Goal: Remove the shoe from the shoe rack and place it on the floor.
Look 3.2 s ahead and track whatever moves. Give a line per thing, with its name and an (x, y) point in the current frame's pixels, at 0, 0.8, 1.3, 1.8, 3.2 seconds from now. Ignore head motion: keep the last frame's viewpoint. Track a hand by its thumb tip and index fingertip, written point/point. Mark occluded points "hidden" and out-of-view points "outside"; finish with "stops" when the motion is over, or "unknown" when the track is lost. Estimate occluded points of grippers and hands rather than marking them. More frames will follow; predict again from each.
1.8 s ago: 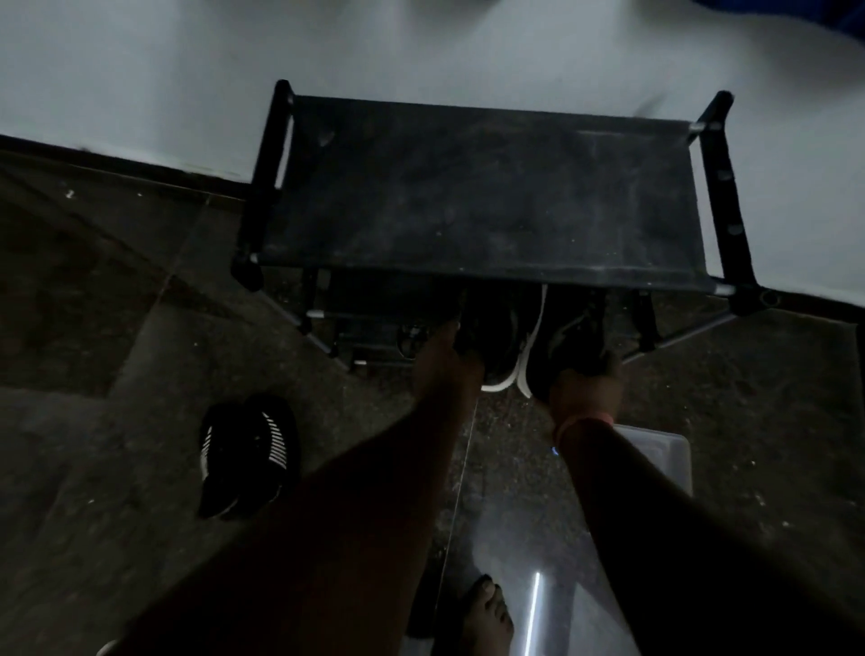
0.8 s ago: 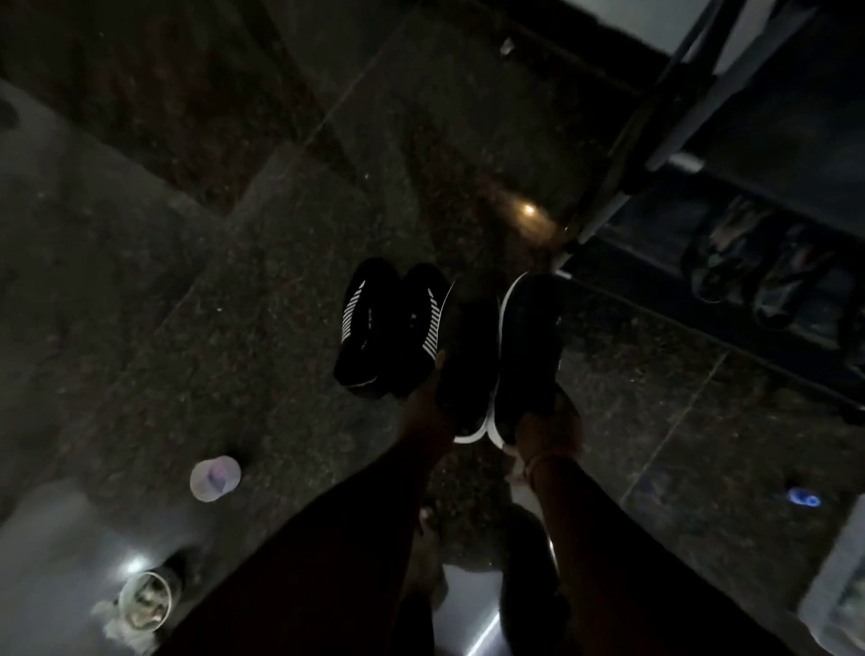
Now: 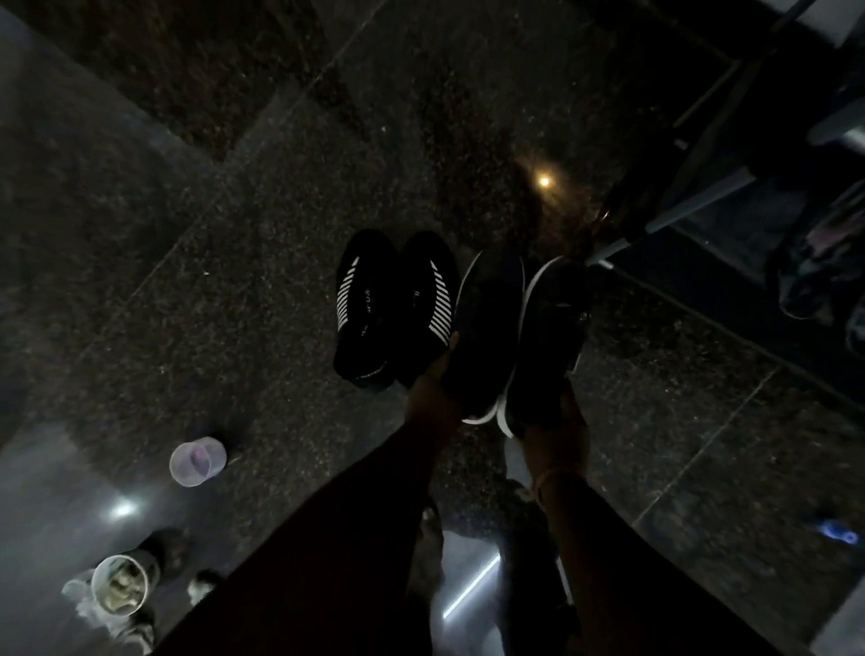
black sneaker with white sole (left shoe): (485, 334) (429, 279) (424, 287) stops
black sneaker with white sole (right shoe): (547, 345) (492, 285) (481, 276) stops
left hand: (470, 382)/(460, 358) (461, 341)/(452, 334) (595, 348)/(587, 295) outside outside
right hand: (519, 408)/(556, 381) (477, 374)/(492, 344) unknown

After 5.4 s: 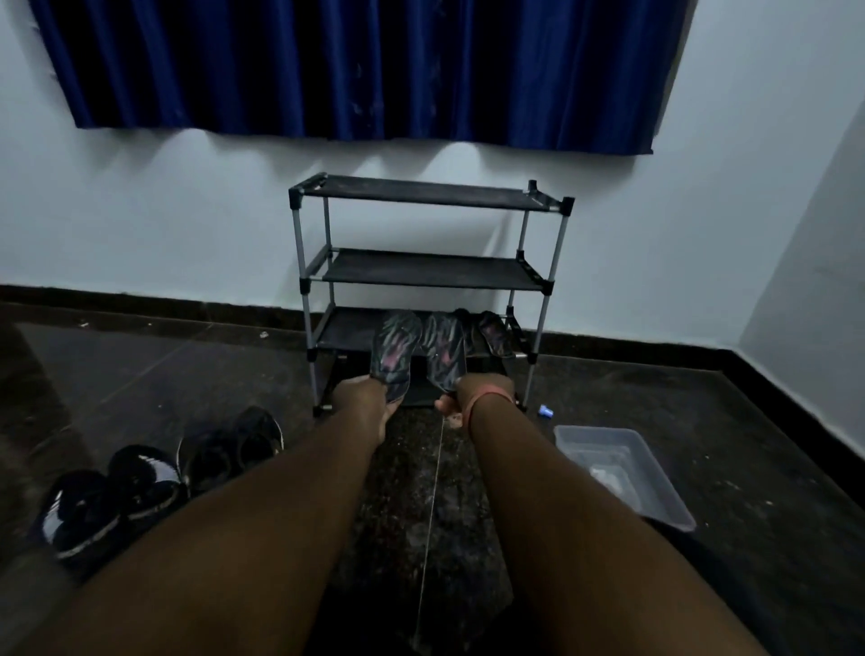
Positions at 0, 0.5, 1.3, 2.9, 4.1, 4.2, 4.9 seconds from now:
dark patterned insole: (393, 354) (330, 465) (342, 442) (342, 481) (338, 479) (339, 478) (338, 487)
dark patterned insole: (443, 352) (368, 463) (384, 462) (387, 466) (396, 465) (397, 466) (402, 468)
dark patterned insole: (468, 330) (468, 330) (468, 330) (443, 450) (444, 457) stops
dark patterned insole: (496, 334) (496, 334) (496, 334) hidden (477, 458) stops
left hand: (379, 388)/(381, 380) (327, 504)/(337, 484) (355, 448)/(355, 449) (458, 498)/(445, 489) (361, 531)/(346, 513) (367, 521)/(347, 508) (415, 490)/(413, 474)
right hand: (463, 390)/(452, 395) (390, 495)/(385, 494) (418, 442)/(428, 449) unknown

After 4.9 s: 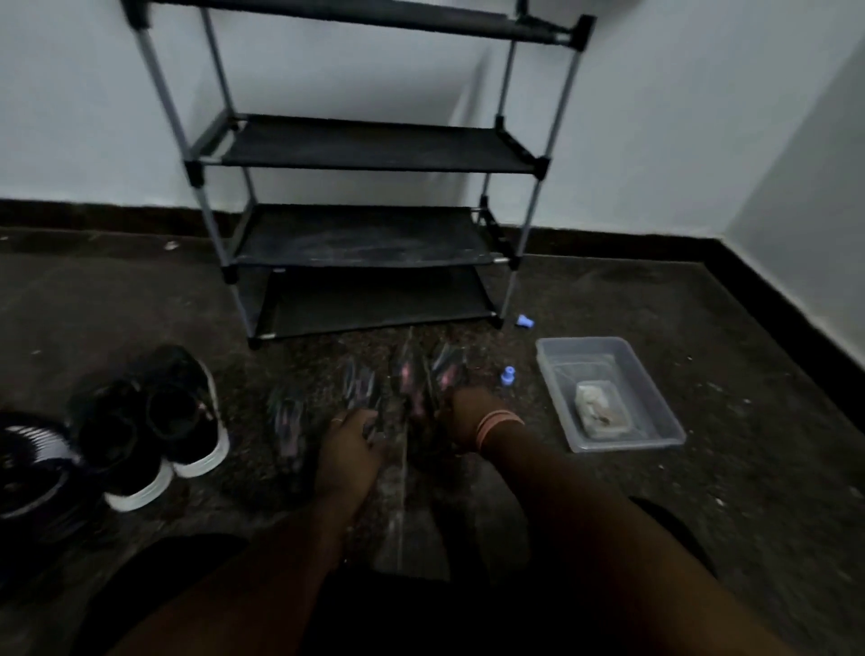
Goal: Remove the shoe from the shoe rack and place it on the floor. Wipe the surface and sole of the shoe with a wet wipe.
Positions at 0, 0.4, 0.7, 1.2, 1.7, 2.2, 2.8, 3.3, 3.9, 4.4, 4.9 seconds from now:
dark patterned insole: (357, 396) (357, 396) (357, 396) (357, 396) (357, 396) (357, 396) (360, 412) (342, 420) (334, 440) (327, 440) (320, 440)
small white wet wipe: hidden hidden hidden hidden (599, 372) (476, 395) (388, 425) (367, 427) (320, 497) (344, 448) (333, 453)
left hand: (382, 440)/(379, 421) (473, 425)/(473, 404) (526, 416)/(526, 401) (595, 414)/(600, 416) (570, 402)/(573, 409) (401, 427)/(392, 435) (360, 455)/(350, 450) (348, 461)/(360, 421) (310, 457)/(349, 449) (323, 455)/(354, 444) (319, 453)/(348, 441)
right hand: (439, 415)/(447, 410) (527, 380)/(530, 388) (596, 388)/(599, 388) (600, 404)/(604, 402) (599, 370)/(588, 376) (475, 395)/(471, 403) (384, 428)/(386, 430) (368, 424)/(363, 423) (330, 497)/(317, 504) (355, 454)/(353, 464) (348, 456)/(344, 468)

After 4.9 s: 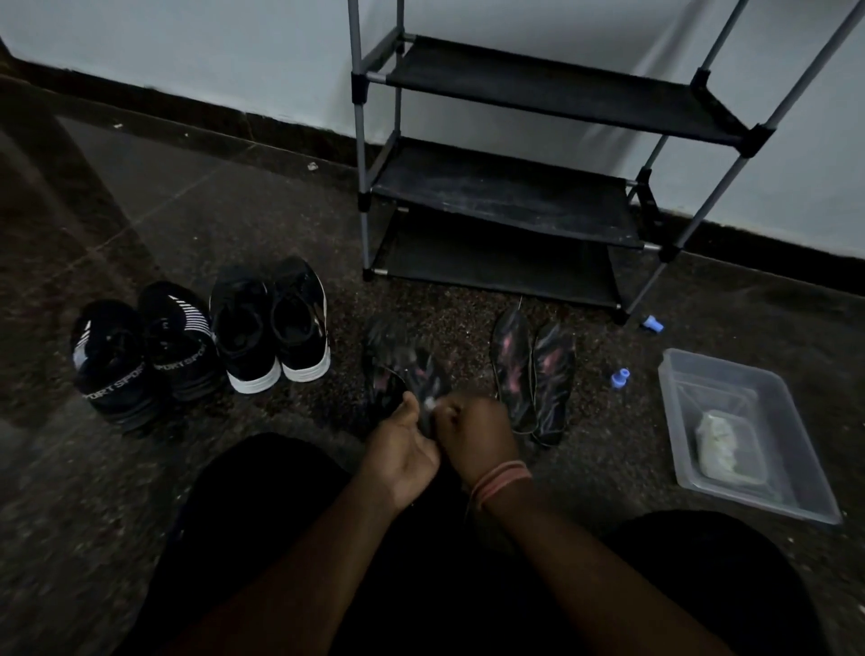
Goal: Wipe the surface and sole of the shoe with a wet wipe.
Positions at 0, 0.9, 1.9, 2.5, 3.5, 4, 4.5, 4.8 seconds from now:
dark patterned insole: (418, 385) (422, 389) (419, 388) (414, 370) (422, 365) (441, 358) (450, 364) (430, 365)
small white wet wipe: (431, 403) (448, 390) (444, 411) (440, 383) (430, 391) (422, 390) (445, 369) (466, 375)
left hand: (416, 398)/(446, 395) (422, 396)/(445, 390) (411, 375)/(449, 378) (387, 359)/(455, 357) (404, 350)/(460, 357) (406, 357)/(469, 368) (441, 369)/(477, 371) (430, 369)/(462, 347)
right hand: (445, 411)/(438, 420) (458, 397)/(456, 410) (443, 405)/(443, 408) (451, 388)/(443, 388) (443, 389)/(436, 406) (430, 392)/(423, 407) (460, 373)/(451, 375) (466, 362)/(465, 369)

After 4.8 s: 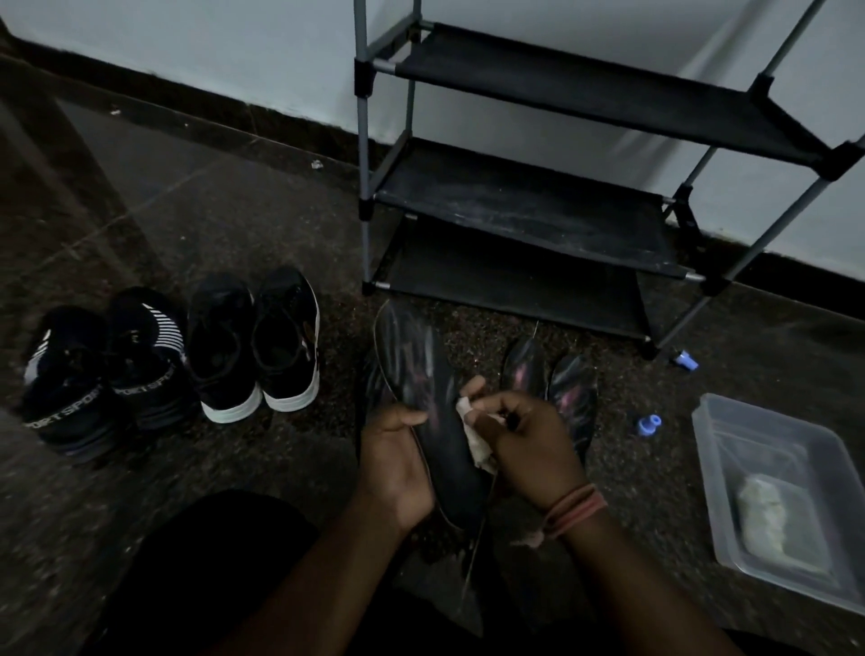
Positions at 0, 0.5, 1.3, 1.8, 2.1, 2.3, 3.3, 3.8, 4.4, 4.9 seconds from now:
dark patterned insole: (431, 410) (420, 394) (445, 402) (462, 393) (456, 393) (453, 394) (469, 372) (459, 371) (469, 375) (475, 366)
small white wet wipe: (474, 430) (430, 432) (452, 421) (484, 400) (481, 403) (482, 397) (474, 395) (452, 413) (480, 400) (496, 378)
left hand: (430, 417)/(470, 390) (381, 375)/(465, 385) (439, 396)/(486, 410) (436, 394)/(490, 397) (435, 392)/(489, 397) (435, 388)/(482, 394) (440, 356)/(491, 370) (431, 350)/(482, 366) (455, 368)/(489, 375) (464, 359)/(492, 354)
right hand: (475, 413)/(473, 422) (440, 437)/(421, 433) (458, 423)/(447, 428) (491, 402)/(480, 401) (486, 403)/(476, 403) (488, 401)/(477, 401) (485, 402)/(468, 397) (459, 414)/(440, 415) (482, 402)/(473, 401) (508, 390)/(490, 376)

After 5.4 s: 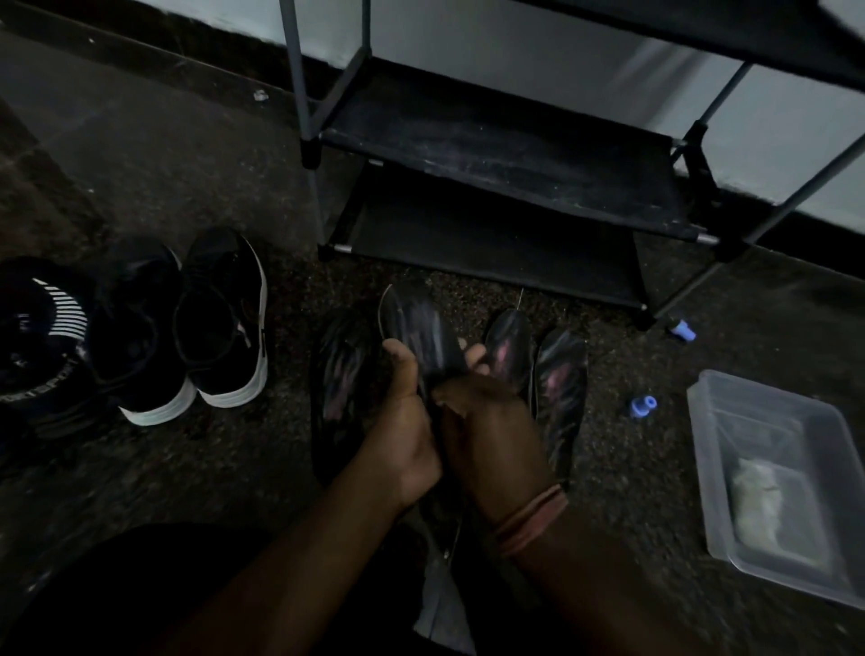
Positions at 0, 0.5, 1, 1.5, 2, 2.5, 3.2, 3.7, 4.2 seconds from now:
dark patterned insole: (432, 372) (432, 388) (445, 373) (433, 372) (432, 369) (438, 366) (449, 370) (446, 403) (409, 381)
small white wet wipe: (472, 377) (471, 382) (476, 384) (459, 385) (429, 402) (442, 393) (482, 363) (474, 368) (411, 417)
left hand: (390, 340)/(474, 351) (389, 331)/(441, 342) (416, 349)/(490, 363) (409, 348)/(472, 358) (405, 345)/(474, 355) (416, 351)/(485, 363) (436, 358)/(492, 367) (397, 329)/(454, 332) (370, 329)/(434, 338)
right hand: (451, 402)/(438, 414) (475, 381)/(459, 381) (482, 386)/(468, 381) (467, 385)/(448, 382) (436, 403)/(417, 402) (455, 397)/(435, 400) (493, 372)/(477, 369) (481, 358)/(473, 339) (415, 416)/(398, 406)

